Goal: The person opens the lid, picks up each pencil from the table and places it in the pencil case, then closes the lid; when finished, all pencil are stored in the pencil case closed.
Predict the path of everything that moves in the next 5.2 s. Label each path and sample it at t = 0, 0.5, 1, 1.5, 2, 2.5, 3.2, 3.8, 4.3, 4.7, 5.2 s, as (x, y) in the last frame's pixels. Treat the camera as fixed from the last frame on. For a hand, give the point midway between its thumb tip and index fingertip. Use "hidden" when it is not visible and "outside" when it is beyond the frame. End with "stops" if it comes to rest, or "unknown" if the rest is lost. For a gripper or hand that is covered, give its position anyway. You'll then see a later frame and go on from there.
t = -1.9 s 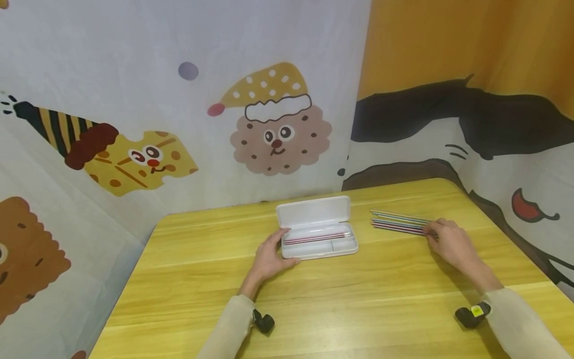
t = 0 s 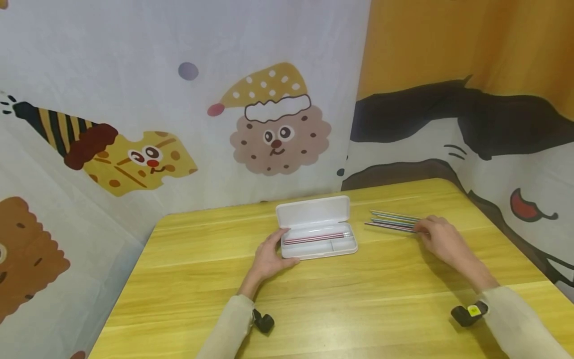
dark blue striped pencil: (402, 229) (392, 228) (375, 226) (360, 227) (345, 228) (335, 230) (323, 232) (318, 234) stops
right hand: (421, 234) (410, 231) (394, 228) (377, 227) (363, 226) (352, 228) (339, 231) (333, 231) stops

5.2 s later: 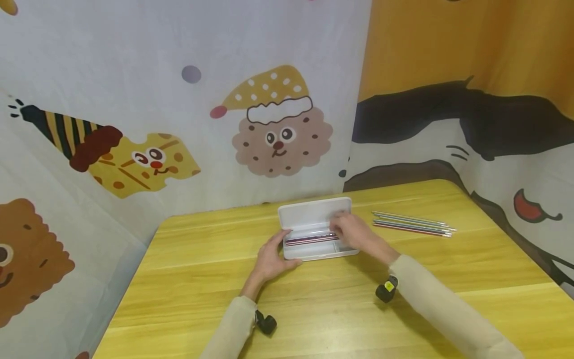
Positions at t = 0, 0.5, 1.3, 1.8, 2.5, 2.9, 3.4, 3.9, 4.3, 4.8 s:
red striped pencil: (412, 229) (412, 229) (412, 229) (412, 229) (411, 230) (411, 230) (411, 230) (403, 228) (395, 226) (378, 226)
right hand: (336, 233) (378, 226) (427, 234) (428, 233) (427, 232) (428, 234) (428, 233) (419, 232) (412, 230) (400, 229)

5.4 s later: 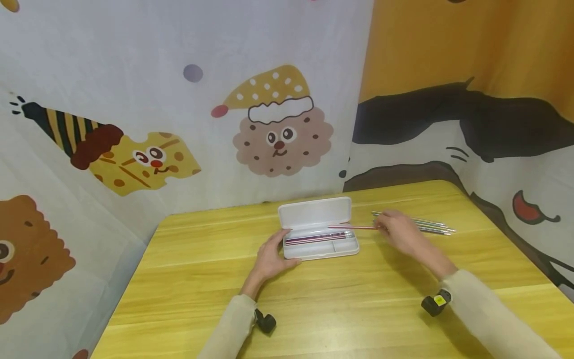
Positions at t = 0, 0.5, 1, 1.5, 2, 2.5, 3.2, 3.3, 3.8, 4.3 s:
red striped pencil: (363, 227) (348, 227) (337, 230) (326, 231) (320, 234) stops
right hand: (379, 230) (364, 227) (352, 229) (344, 230) (335, 230) (331, 231) (332, 230) (335, 229) (377, 224) (413, 231)

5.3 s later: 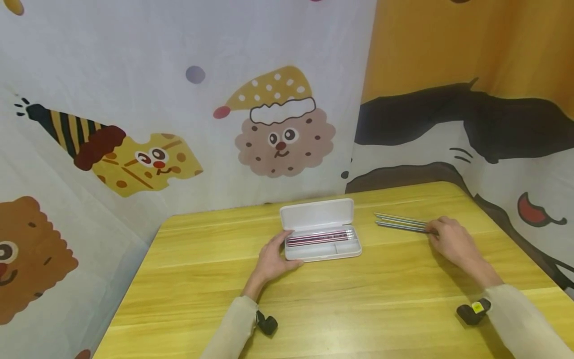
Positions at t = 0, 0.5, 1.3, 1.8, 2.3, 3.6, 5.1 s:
blue striped pencil: (415, 230) (415, 230) (415, 232) (411, 230) (399, 229) (347, 231) (320, 232)
right hand: (431, 234) (432, 235) (432, 235) (426, 233) (415, 232) (361, 230) (331, 229)

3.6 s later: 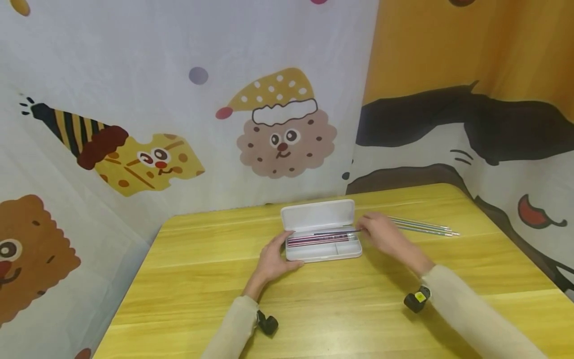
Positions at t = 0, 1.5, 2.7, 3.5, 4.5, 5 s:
blue striped pencil: (348, 231) (321, 233) stops
right hand: (362, 231) (332, 230) (412, 230) (426, 232) stops

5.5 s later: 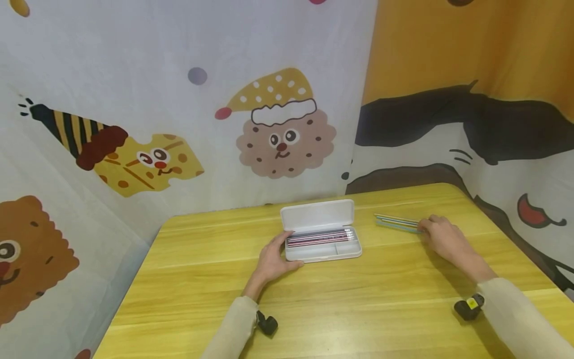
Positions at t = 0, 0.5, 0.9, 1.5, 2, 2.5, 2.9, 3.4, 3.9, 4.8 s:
light teal pencil: (413, 230) (407, 228) (397, 229) (379, 230) (354, 233) (330, 234) (321, 237) (320, 239) stops
right hand: (424, 232) (417, 230) (408, 230) (388, 231) (370, 232) (352, 234) (342, 235) (334, 239) (332, 240) (330, 242)

